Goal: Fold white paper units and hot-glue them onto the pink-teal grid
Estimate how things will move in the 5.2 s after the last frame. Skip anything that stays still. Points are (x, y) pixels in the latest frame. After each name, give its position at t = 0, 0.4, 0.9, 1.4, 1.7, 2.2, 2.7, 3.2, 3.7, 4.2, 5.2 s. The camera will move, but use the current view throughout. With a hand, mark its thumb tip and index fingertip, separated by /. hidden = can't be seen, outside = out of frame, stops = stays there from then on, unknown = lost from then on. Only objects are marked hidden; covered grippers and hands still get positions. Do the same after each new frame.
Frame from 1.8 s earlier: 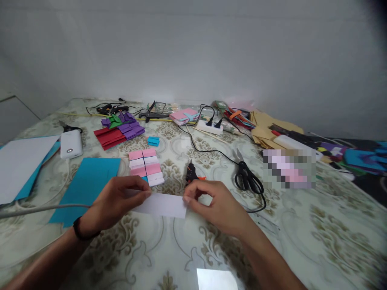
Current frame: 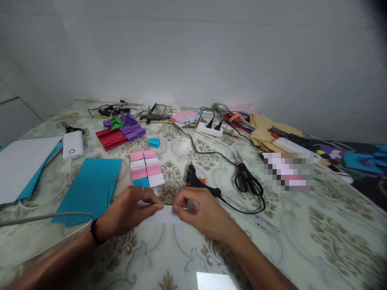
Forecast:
white paper sheet: (166, 214) (154, 179) (169, 200) (173, 196) (174, 195) (170, 198) (172, 197) (172, 197) (172, 195) (172, 195) (168, 200)
left hand: (162, 203)/(160, 211) (143, 172)/(140, 181) (163, 198)/(164, 196) (172, 220)/(174, 193) (171, 223)/(174, 192) (174, 228)/(177, 190) (174, 227)/(177, 194) (173, 224)/(177, 196) (172, 217)/(179, 194) (171, 216)/(178, 193) (155, 200)/(164, 193)
right hand: (177, 208)/(178, 214) (183, 195)/(182, 184) (167, 217)/(167, 186) (165, 209)/(166, 184) (165, 210)/(165, 192) (165, 210)/(164, 185) (166, 208)/(162, 185) (165, 210)/(161, 185) (166, 209)/(162, 184) (166, 208)/(162, 182) (178, 202)/(171, 195)

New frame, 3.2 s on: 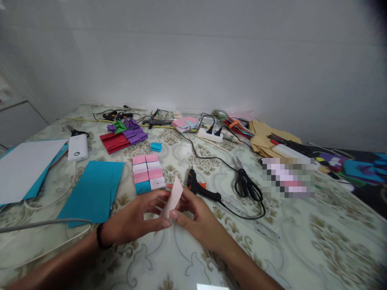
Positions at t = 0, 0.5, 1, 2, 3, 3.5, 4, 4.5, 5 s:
white paper sheet: (173, 200) (174, 198) (173, 198) (169, 203) (176, 208) (172, 209) (167, 213) (165, 205) (167, 206)
left hand: (174, 226)/(178, 199) (173, 219)/(180, 197) (173, 218)/(180, 196) (157, 202)/(166, 196) (168, 206)/(167, 215) (162, 209)/(161, 218) (164, 210)/(166, 219) (153, 199)/(152, 209) (160, 203)/(164, 206)
right hand: (166, 212)/(162, 188) (167, 211)/(164, 187) (167, 210)/(163, 185) (179, 205)/(172, 199) (171, 200)/(174, 195) (177, 201)/(174, 200) (171, 211)/(168, 217) (184, 199)/(184, 206) (176, 203)/(176, 211)

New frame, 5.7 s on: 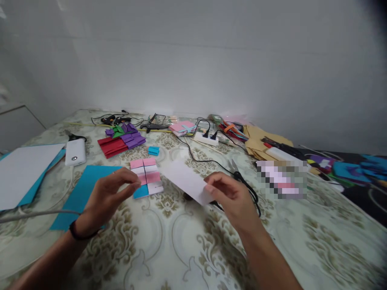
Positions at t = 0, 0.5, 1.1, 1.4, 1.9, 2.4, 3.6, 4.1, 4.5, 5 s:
white paper sheet: (186, 180) (160, 204) (156, 189) (157, 191) (156, 190) (159, 190) (153, 203) (159, 223) (163, 229) (163, 232)
left hand: (140, 184)/(140, 188) (167, 221)/(169, 192) (165, 216)/(164, 195) (164, 212)/(163, 192) (166, 213)/(165, 198) (165, 211)/(163, 190) (156, 199)/(158, 192) (162, 209)/(165, 201) (162, 211)/(163, 207) (162, 210)/(161, 214)
right hand: (203, 185)/(207, 189) (171, 201)/(174, 203) (162, 228)/(165, 205) (163, 221)/(163, 204) (160, 220)/(163, 204) (163, 214)/(162, 203) (172, 220)/(160, 191) (163, 230)/(153, 221) (166, 235)/(159, 228) (163, 239)/(158, 234)

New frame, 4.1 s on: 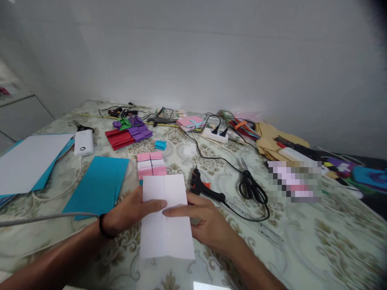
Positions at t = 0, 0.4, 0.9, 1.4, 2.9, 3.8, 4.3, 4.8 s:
white paper sheet: (166, 216) (171, 222) (170, 225) (170, 211) (175, 210) (175, 210) (174, 210) (176, 206)
left hand: (169, 203)/(172, 196) (169, 205)/(170, 201) (170, 204)/(168, 207) (169, 199)/(171, 203) (170, 202)/(163, 216) (168, 201)/(157, 217) (168, 201)/(161, 216) (167, 203)/(170, 179)
right hand: (170, 223)/(161, 215) (173, 229)/(168, 221) (171, 232)/(166, 227) (173, 216)/(173, 215) (182, 195)/(187, 208) (188, 189)/(190, 203) (186, 187)/(193, 202) (189, 186)/(195, 201)

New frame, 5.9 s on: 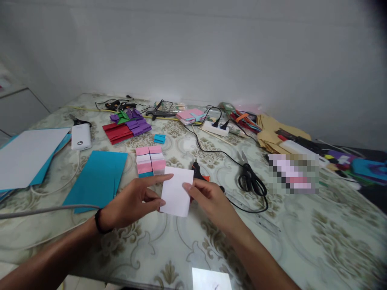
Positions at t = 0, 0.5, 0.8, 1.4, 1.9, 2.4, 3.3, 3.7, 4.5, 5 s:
white paper sheet: (177, 192) (175, 189) (174, 187) (172, 183) (173, 184) (169, 195) (172, 209) (173, 215) (171, 228) (169, 225)
left hand: (166, 203)/(172, 178) (165, 201)/(170, 175) (166, 200)/(168, 171) (164, 196)/(166, 167) (163, 197)/(166, 166) (167, 192)/(163, 171) (169, 204)/(170, 178) (171, 206)/(167, 217) (171, 209)/(158, 221) (172, 206)/(156, 219)
right hand: (183, 183)/(183, 195) (179, 186)/(191, 204) (180, 186)/(191, 206) (178, 188)/(189, 213) (178, 189)/(188, 209) (175, 195)/(190, 213) (177, 202)/(194, 219) (178, 201)/(197, 219) (177, 200)/(199, 216) (176, 199)/(192, 222)

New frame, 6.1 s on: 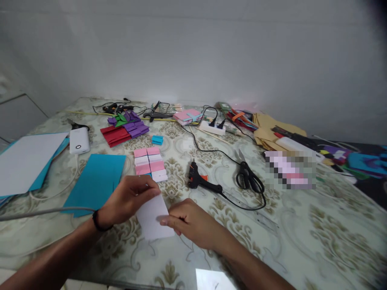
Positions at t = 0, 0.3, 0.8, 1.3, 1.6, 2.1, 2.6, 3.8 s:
white paper sheet: (154, 216) (148, 205) (160, 237) (151, 207) (159, 225) (175, 191) (170, 186) (162, 185)
left hand: (161, 190)/(157, 199) (154, 180)/(149, 187) (169, 203)/(165, 214) (153, 178)/(149, 186) (165, 196)/(163, 205) (146, 171)/(140, 195) (162, 204)/(158, 217) (161, 207)/(152, 218)
right hand: (156, 222)/(178, 237) (165, 210)/(187, 229) (156, 217)/(179, 230) (160, 240)/(185, 238) (158, 227)/(185, 232) (185, 185)/(196, 208) (177, 192)/(185, 219) (199, 173)/(192, 185)

